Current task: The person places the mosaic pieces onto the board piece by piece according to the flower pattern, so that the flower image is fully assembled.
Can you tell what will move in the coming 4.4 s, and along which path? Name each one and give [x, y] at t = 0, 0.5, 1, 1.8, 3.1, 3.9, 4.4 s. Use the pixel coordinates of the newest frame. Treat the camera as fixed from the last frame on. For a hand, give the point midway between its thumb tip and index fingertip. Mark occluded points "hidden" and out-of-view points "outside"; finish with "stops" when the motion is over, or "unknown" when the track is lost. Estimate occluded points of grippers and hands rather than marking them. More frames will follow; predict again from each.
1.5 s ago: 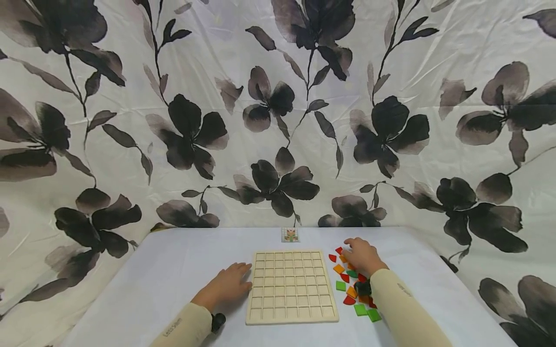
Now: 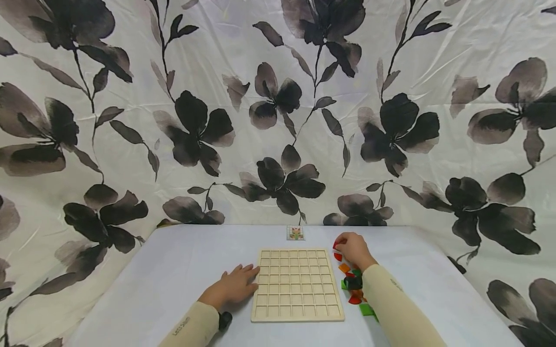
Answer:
red quarter-circle mosaic piece: [338, 243] [324, 248] [309, 257] [304, 261] stops
right hand: [327, 244] [316, 245] [300, 252] [294, 256] [292, 261] [325, 248] [327, 254]

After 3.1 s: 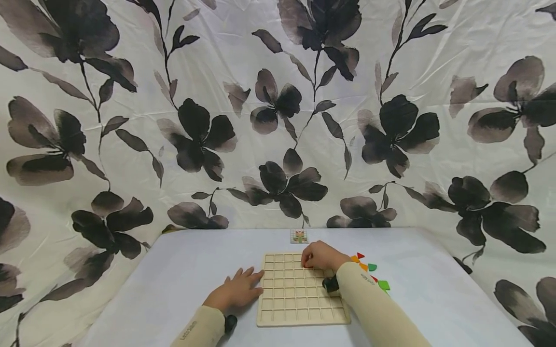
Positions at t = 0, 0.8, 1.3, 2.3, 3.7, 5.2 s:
red quarter-circle mosaic piece: [342, 259] [342, 259] [341, 256] [313, 250] [290, 262] [289, 264]
right hand: [295, 264] [329, 250] [331, 256] [302, 252] [281, 257] [311, 254]

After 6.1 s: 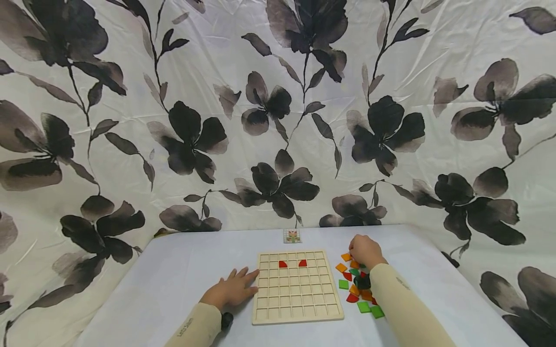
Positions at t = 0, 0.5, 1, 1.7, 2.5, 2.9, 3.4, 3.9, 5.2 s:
red triangular mosaic piece: hidden hidden hidden [347, 247] [318, 254] [301, 257] [292, 262] hidden [292, 262]
right hand: [341, 251] [342, 255] [346, 254] [337, 251] [308, 255] [291, 261] [284, 262] [283, 262] [313, 251]

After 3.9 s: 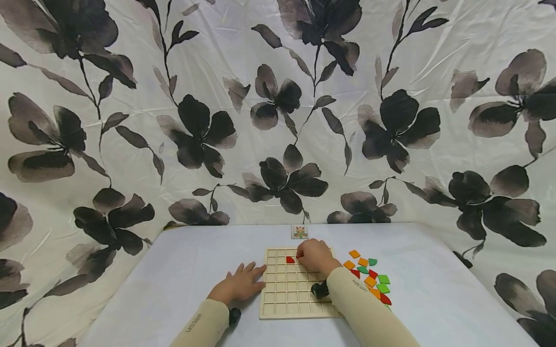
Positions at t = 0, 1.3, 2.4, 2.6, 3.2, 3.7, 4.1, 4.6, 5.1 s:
orange square mosaic piece: [354, 254] hidden [353, 253] [353, 254] [340, 249] [324, 253] [311, 259] [301, 270] [301, 268]
right hand: [290, 258] [321, 248] [343, 254] [343, 254] [329, 250] [313, 254] [301, 259] [292, 269] [291, 268]

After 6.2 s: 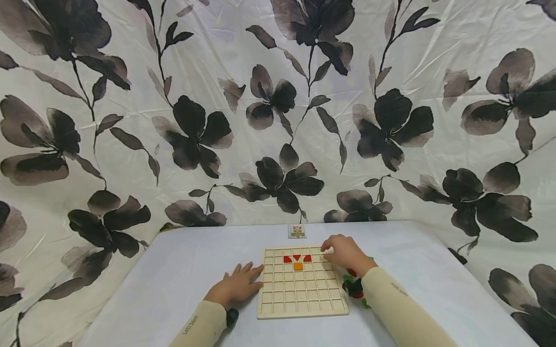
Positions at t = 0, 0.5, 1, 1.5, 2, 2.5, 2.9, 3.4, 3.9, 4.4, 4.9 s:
orange square mosaic piece: hidden hidden [345, 262] [340, 258] [322, 259] [309, 266] stops
right hand: [314, 253] [333, 257] [338, 264] [329, 258] [311, 259] [300, 264] [299, 265] [300, 264] [317, 257] [337, 253] [348, 259]

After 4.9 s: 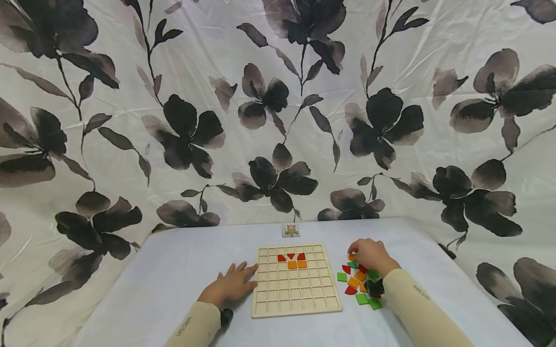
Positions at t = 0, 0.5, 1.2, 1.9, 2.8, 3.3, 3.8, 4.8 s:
orange square mosaic piece: [353, 257] [352, 256] [340, 249] [306, 254] [283, 266] stops
right hand: [342, 257] [342, 257] [329, 249] [296, 252] [275, 266] [273, 264] [273, 264] [326, 257]

